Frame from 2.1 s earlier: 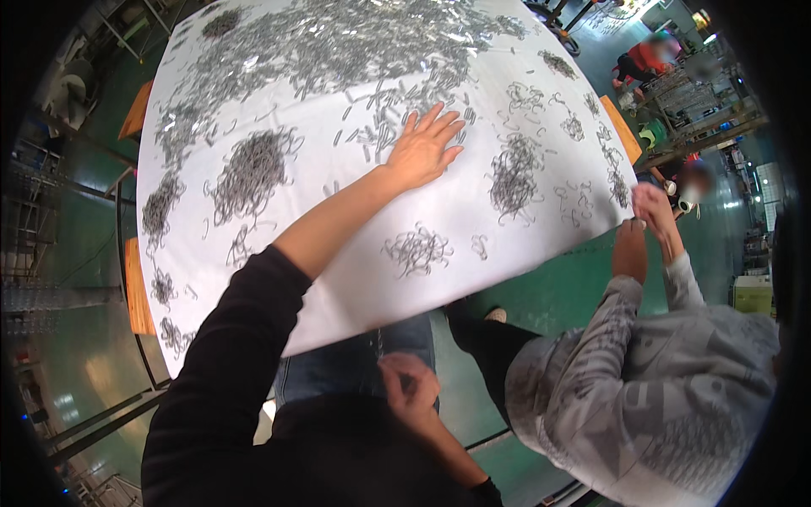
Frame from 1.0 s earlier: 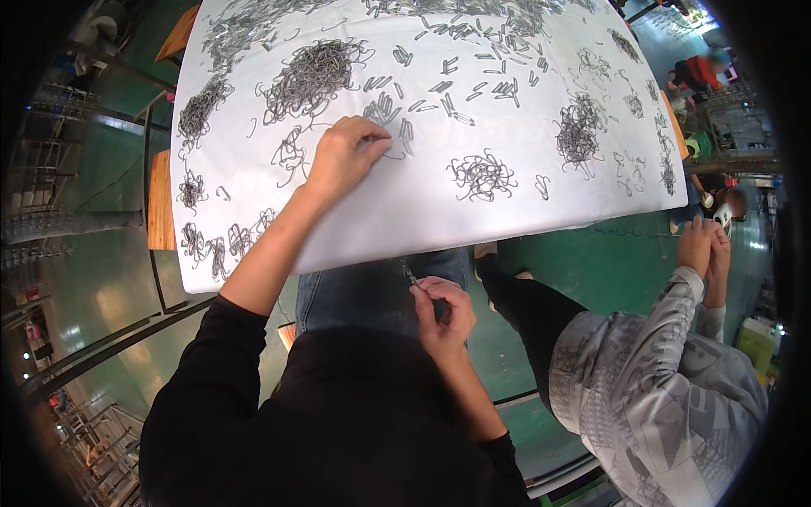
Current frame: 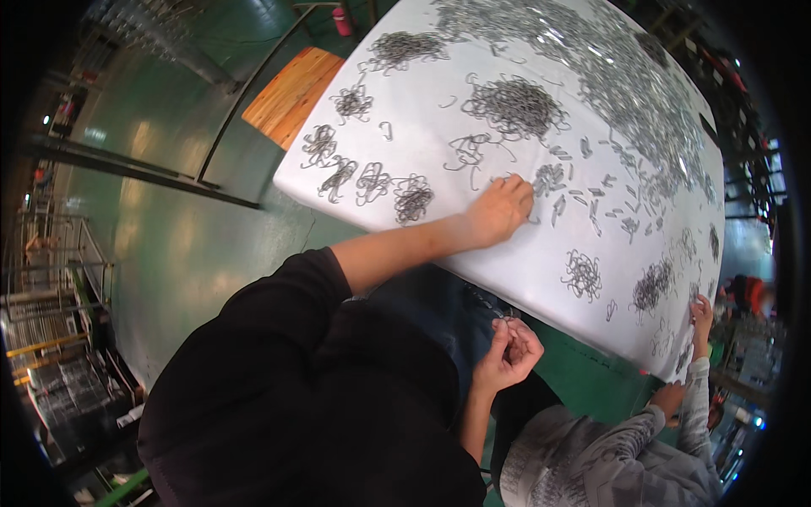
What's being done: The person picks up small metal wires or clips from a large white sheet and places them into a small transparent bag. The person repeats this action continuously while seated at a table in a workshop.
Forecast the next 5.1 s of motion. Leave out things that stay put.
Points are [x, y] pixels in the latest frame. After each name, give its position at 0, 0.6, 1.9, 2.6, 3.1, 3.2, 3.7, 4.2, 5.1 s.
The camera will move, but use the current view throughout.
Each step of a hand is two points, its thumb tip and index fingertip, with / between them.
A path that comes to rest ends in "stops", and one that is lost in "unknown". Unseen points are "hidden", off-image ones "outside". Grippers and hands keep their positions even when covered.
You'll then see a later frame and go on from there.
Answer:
long chain of wire hooks and metal clips: [494, 311] [498, 311] [499, 314] [504, 311] [508, 310] [505, 310] [507, 314] [510, 317] [517, 310]
left hand: [522, 221]/[523, 211] [338, 172]/[332, 169] [523, 226]/[527, 217] [512, 300]/[517, 297] [496, 311]/[505, 307] [495, 312]/[501, 306] [493, 310]/[501, 306] [500, 312]/[516, 296] [552, 234]/[555, 228]
right hand: [501, 325]/[517, 329] [510, 327]/[526, 329] [504, 325]/[521, 330] [501, 319]/[518, 325] [527, 258]/[530, 256] [496, 210]/[499, 207] [516, 212]/[519, 212] [522, 323]/[544, 328] [516, 321]/[526, 332]

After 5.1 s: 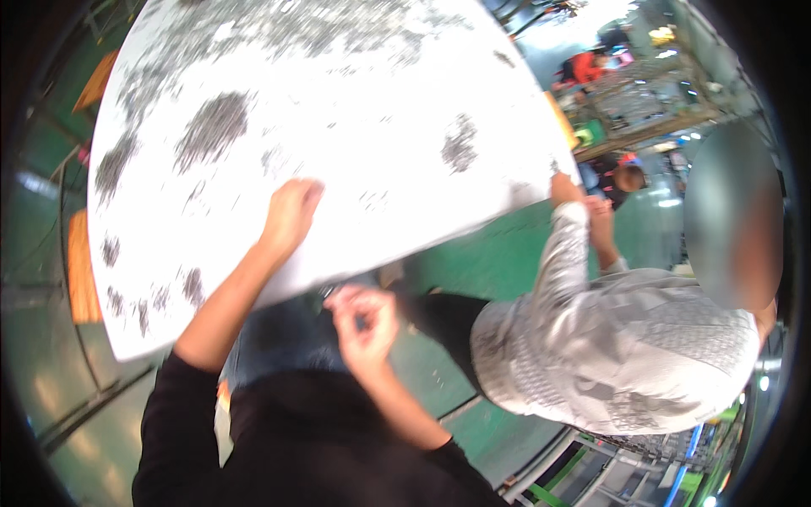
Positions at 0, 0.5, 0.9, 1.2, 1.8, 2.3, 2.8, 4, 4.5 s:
left hand: [319, 197]/[319, 190] [327, 274]/[325, 270] [323, 289]/[323, 280] [327, 309]/[324, 298] [332, 328]/[326, 321] [331, 325]/[326, 319] [324, 318]/[320, 311] [319, 150]/[318, 142] [332, 267]/[334, 258]
right hand: [338, 300]/[353, 302] [335, 296]/[348, 298] [330, 299]/[341, 300] [352, 237]/[357, 234] [252, 199]/[247, 183] [223, 189]/[225, 186] [289, 201]/[293, 198] [359, 301]/[380, 305] [342, 297]/[359, 304]

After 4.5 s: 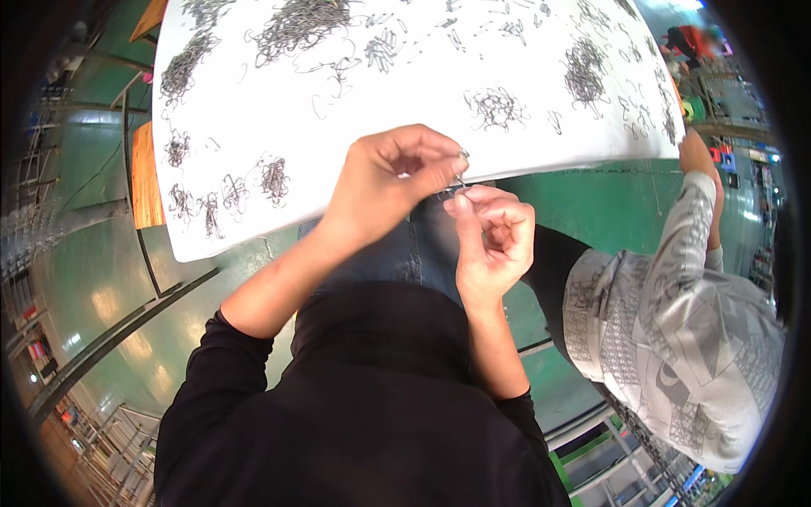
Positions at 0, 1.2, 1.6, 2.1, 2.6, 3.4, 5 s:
long chain of wire hooks and metal clips: [454, 189] hidden hidden hidden hidden [544, 221] hidden
left hand: [454, 166]/[456, 156] [426, 227]/[425, 212] [432, 232]/[428, 219] [436, 236]/[434, 223] [443, 233]/[444, 218] [516, 212]/[530, 197] [468, 184]/[475, 186]
right hand: [459, 203]/[480, 214] [361, 59]/[358, 58] [392, 69]/[395, 71] [388, 78]/[390, 81] [396, 75]/[393, 66] [574, 232]/[571, 225] unknown

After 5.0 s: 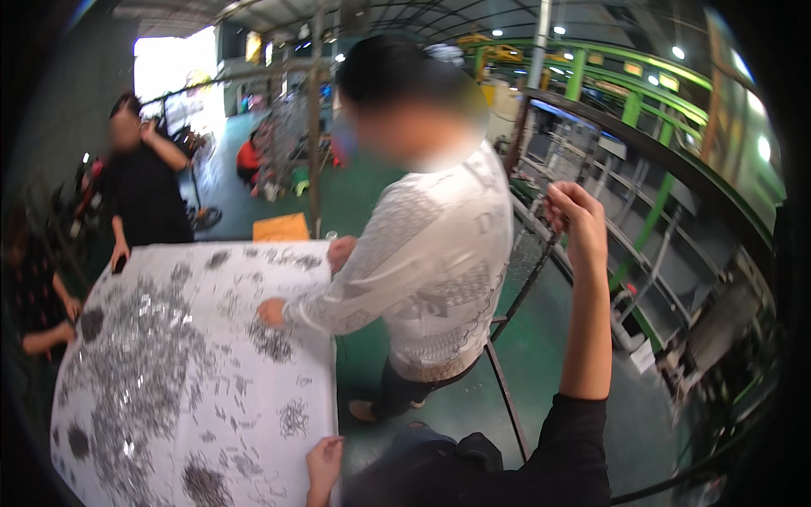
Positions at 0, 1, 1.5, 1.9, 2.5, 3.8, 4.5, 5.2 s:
long chain of wire hooks and metal clips: [547, 234] [596, 221] [592, 211] [591, 214] [589, 223] [586, 239] hidden hidden
left hand: [337, 444]/[339, 439] [312, 448]/[314, 445] [302, 445]/[305, 444] [298, 447]/[301, 444] [292, 449]/[295, 446] [286, 451]/[288, 448] [275, 448]/[278, 447] [276, 447]/[279, 446]
right hand: [552, 188]/[549, 191] [602, 172]/[601, 174] [613, 142]/[612, 144] [613, 136]/[614, 143] [621, 129]/[620, 134] [610, 139]/[611, 139] [505, 313]/[511, 310] [507, 306]/[512, 304]

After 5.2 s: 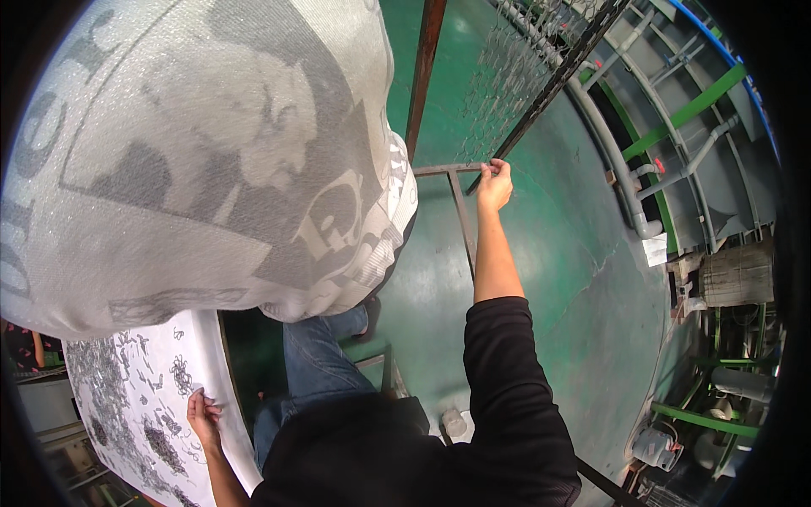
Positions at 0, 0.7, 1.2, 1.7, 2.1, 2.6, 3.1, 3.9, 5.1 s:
short chain of wire hooks and metal clips: hidden hidden hidden hidden hidden hidden hidden [124, 401] [177, 500]
left hand: [197, 394]/[201, 389] [196, 393]/[201, 389] [196, 393]/[200, 388] [199, 392]/[204, 388] [211, 387]/[215, 381] [214, 413]/[210, 407] [170, 380]/[165, 376] [126, 407]/[126, 403] [182, 503]/[178, 502]
right hand: [483, 166]/[492, 163] [482, 167]/[487, 163] [485, 172]/[489, 173] [503, 190]/[507, 192] [455, 290]/[459, 287] [236, 399]/[239, 396] [160, 406]/[155, 406] [133, 407]/[130, 406] [183, 426]/[179, 421]

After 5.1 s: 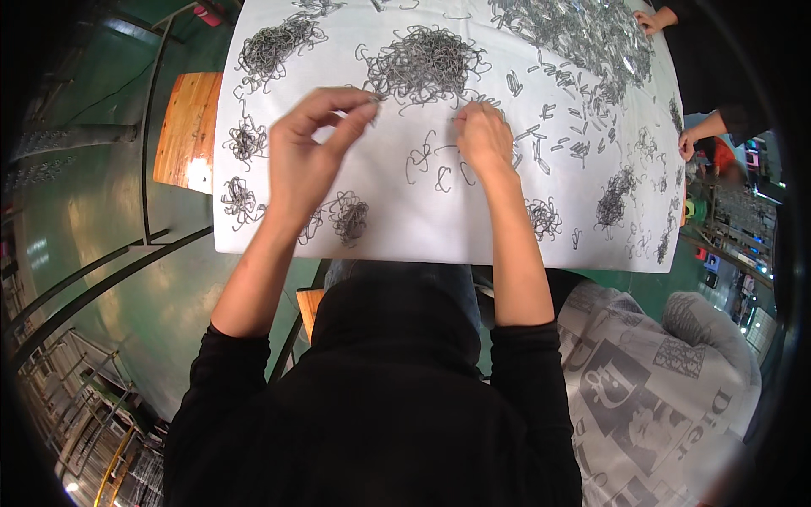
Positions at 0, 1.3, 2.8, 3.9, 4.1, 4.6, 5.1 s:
short chain of wire hooks and metal clips: [379, 101] [573, 203] [453, 116] [579, 196] [558, 185] [498, 147] [450, 77]
bent dark wire hook: hidden hidden [468, 172] [599, 190] [577, 172] [515, 136] hidden
left hand: [369, 112]/[372, 101] [501, 128]/[500, 122] [454, 113]/[454, 100] [485, 131]/[485, 124] [533, 126]/[527, 118] [517, 119]/[509, 106] [436, 81]/[434, 65]
right hand: [459, 123]/[467, 118] [571, 211]/[583, 218] [475, 168]/[476, 174] [592, 201]/[606, 208] [569, 188]/[586, 195] [513, 150]/[532, 155] [450, 161]/[454, 160]

